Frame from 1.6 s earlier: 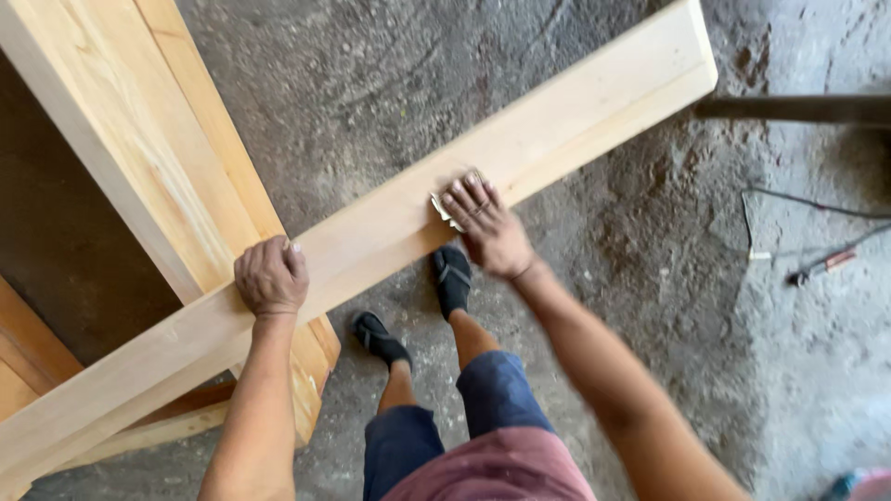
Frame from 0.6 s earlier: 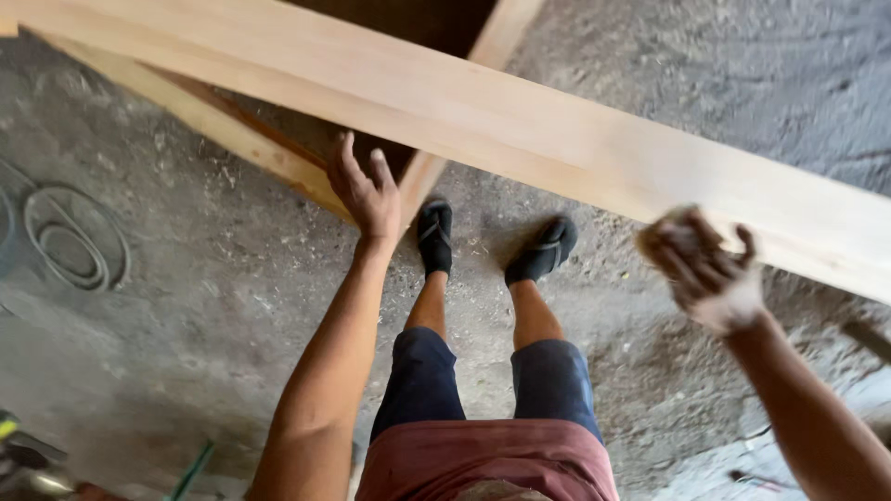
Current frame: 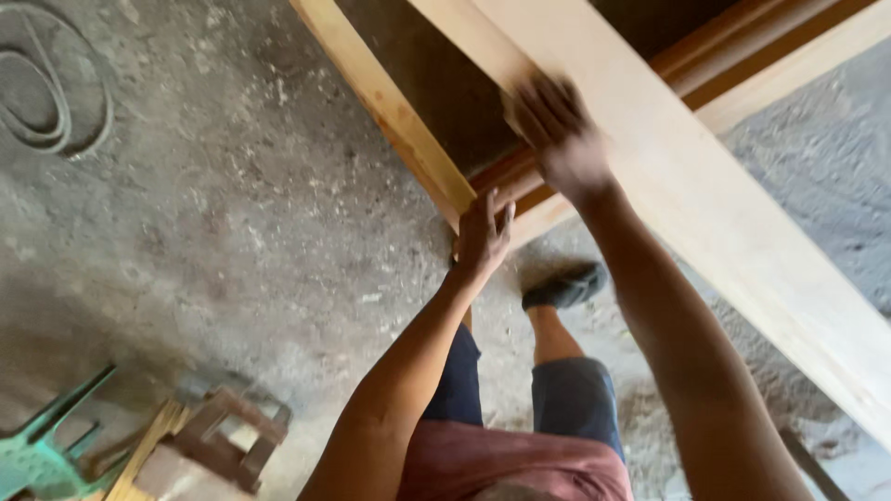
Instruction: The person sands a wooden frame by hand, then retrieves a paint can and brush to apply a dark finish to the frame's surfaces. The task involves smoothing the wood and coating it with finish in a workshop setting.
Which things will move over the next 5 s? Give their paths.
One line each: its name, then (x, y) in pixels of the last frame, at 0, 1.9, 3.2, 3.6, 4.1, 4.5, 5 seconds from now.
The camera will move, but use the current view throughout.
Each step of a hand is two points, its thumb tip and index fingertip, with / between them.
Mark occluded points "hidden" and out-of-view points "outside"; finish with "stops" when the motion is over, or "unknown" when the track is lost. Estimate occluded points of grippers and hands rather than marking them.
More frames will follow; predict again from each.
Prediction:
folded piece of sandpaper: (529, 100) (787, 310) outside outside outside outside outside
left hand: (508, 214)/(491, 197) (506, 207)/(489, 208) (119, 172)/(116, 167) (141, 31)/(141, 21) outside outside outside
right hand: (547, 147)/(532, 125) (810, 317)/(804, 296) outside outside outside outside outside

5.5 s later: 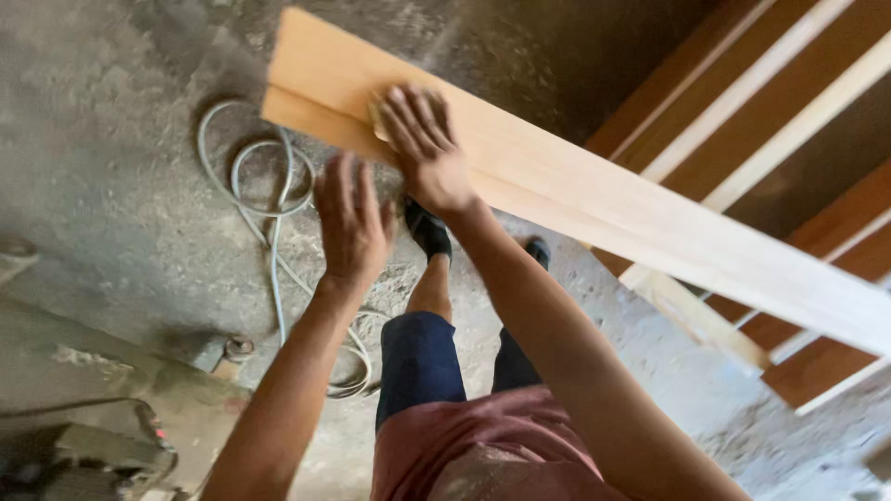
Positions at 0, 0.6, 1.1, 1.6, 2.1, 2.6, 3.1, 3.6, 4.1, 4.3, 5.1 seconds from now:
long pale wooden plank: (626, 212) (698, 242) (793, 273) (721, 255) (634, 251) (593, 255) (549, 236) (602, 242) (685, 262) (747, 286) (854, 293)
folded piece of sandpaper: (397, 116) (794, 290) (784, 272) (551, 248) (670, 261) (538, 226) (256, 143) (339, 171) (535, 221) (602, 229) outside
left hand: (392, 198)/(362, 163) (532, 194)/(566, 173) (531, 224)/(560, 195) (535, 229)/(564, 198) (274, 178)/(197, 159) (205, 166)/(241, 131) (174, 189)/(248, 142) (263, 181)/(246, 152) (395, 166)/(337, 138) (583, 181)/(571, 139) (854, 265)/(848, 234)
right hand: (413, 141)/(399, 107) (780, 270)/(784, 261) (783, 298)/(780, 262) (565, 275)/(581, 246) (660, 268)/(680, 242) (516, 234)/(504, 201) (275, 189)/(247, 158) (358, 214)/(360, 191) (544, 229)/(555, 203) (593, 255)/(598, 223) (876, 314)/outside

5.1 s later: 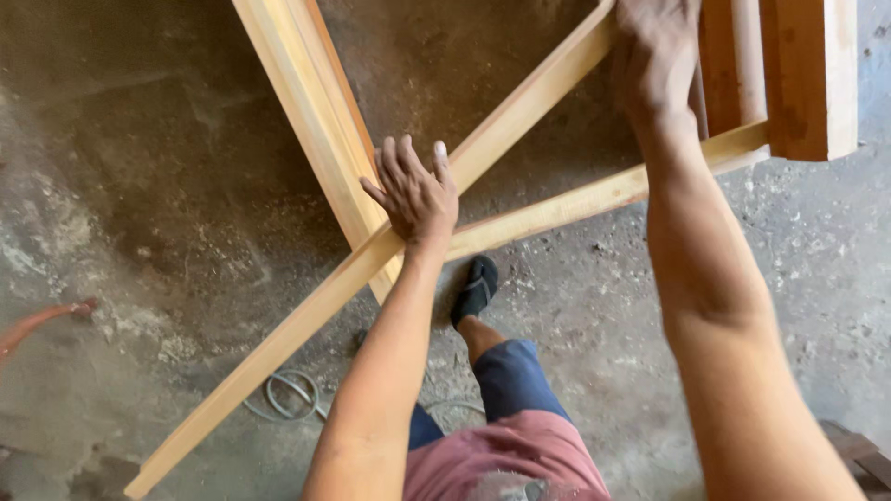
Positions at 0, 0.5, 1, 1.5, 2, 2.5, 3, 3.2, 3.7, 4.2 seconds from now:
long pale wooden plank: (473, 156) (520, 101) (570, 29) outside outside outside outside outside outside outside
folded piece of sandpaper: (626, 11) outside outside (534, 92) outside outside outside outside outside outside
left hand: (438, 146)/(404, 137) (438, 150)/(405, 145) (436, 151)/(398, 138) (431, 156)/(391, 139) outside outside outside outside outside outside
right hand: (593, 84)/(579, 48) outside outside (566, 119)/(534, 98) outside outside outside outside outside outside

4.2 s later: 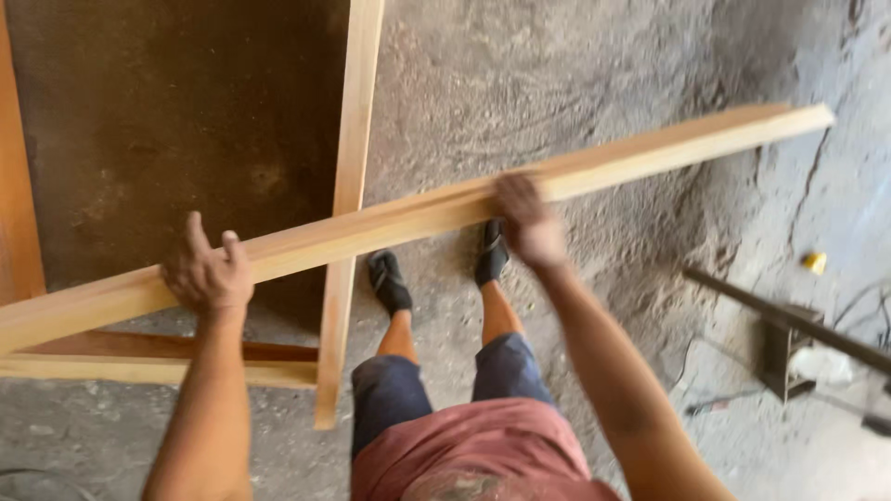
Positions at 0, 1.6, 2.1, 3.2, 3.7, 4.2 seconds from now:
long pale wooden plank: (348, 235) (593, 132) (551, 132) outside stops
folded piece of sandpaper: (512, 191) (669, 114) (614, 153) outside outside outside
left hand: (227, 229)/(186, 210) (499, 170)/(457, 143) (480, 171)/(453, 119) outside outside outside
right hand: (511, 201)/(497, 179) (688, 124)/(692, 102) (621, 165)/(614, 153) outside outside outside

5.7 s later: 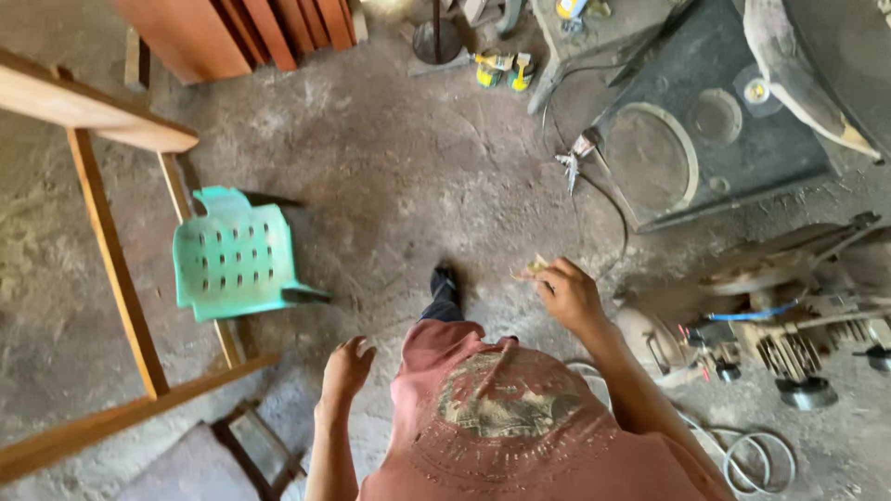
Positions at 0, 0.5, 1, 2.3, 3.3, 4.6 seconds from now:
folded piece of sandpaper: (536, 269) (574, 96) (577, 46) (585, 34) hidden hidden
yellow-handled paintbrush: (522, 70) (522, 70) (522, 70) (516, 84) (527, 127) (533, 123)
small can of dark finish: (521, 78) (521, 78) (521, 78) (521, 78) (525, 75) (516, 127)
round dark can lid: hidden hidden hidden (528, 59) (531, 66) (519, 121)
left hand: (373, 342)/(363, 330) (433, 114)/(429, 103) (444, 91)/(445, 88) (513, 99)/(512, 103) (527, 81)/(544, 48) (508, 126)/(534, 115)
right hand: (540, 279)/(537, 270) (577, 94)/(581, 88) (563, 46)/(584, 35) (512, 99)/(519, 102) (523, 147)/(522, 152) (529, 142)/(529, 146)

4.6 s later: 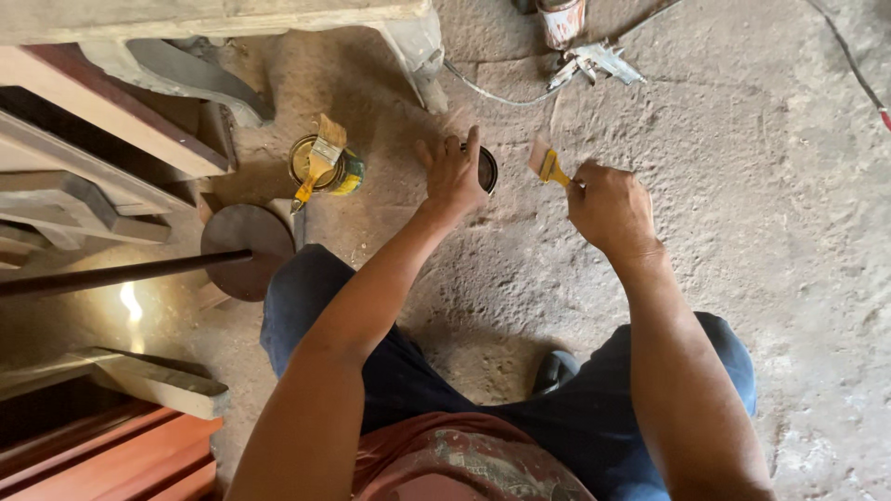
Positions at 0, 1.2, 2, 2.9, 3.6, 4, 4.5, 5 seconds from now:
yellow-handled paintbrush: (554, 168) (555, 187) (617, 198) hidden hidden hidden hidden hidden
small can of dark finish: (473, 170) (465, 181) (471, 173) outside hidden hidden hidden hidden
round dark can lid: (473, 167) (428, 151) (428, 151) hidden hidden hidden hidden hidden
left hand: (474, 194)/(473, 128) (473, 213)/(427, 159) (500, 198)/(444, 148) outside unknown
right hand: (573, 183)/(579, 183) (578, 171)/(583, 170) (608, 165)/(620, 167) outside unknown

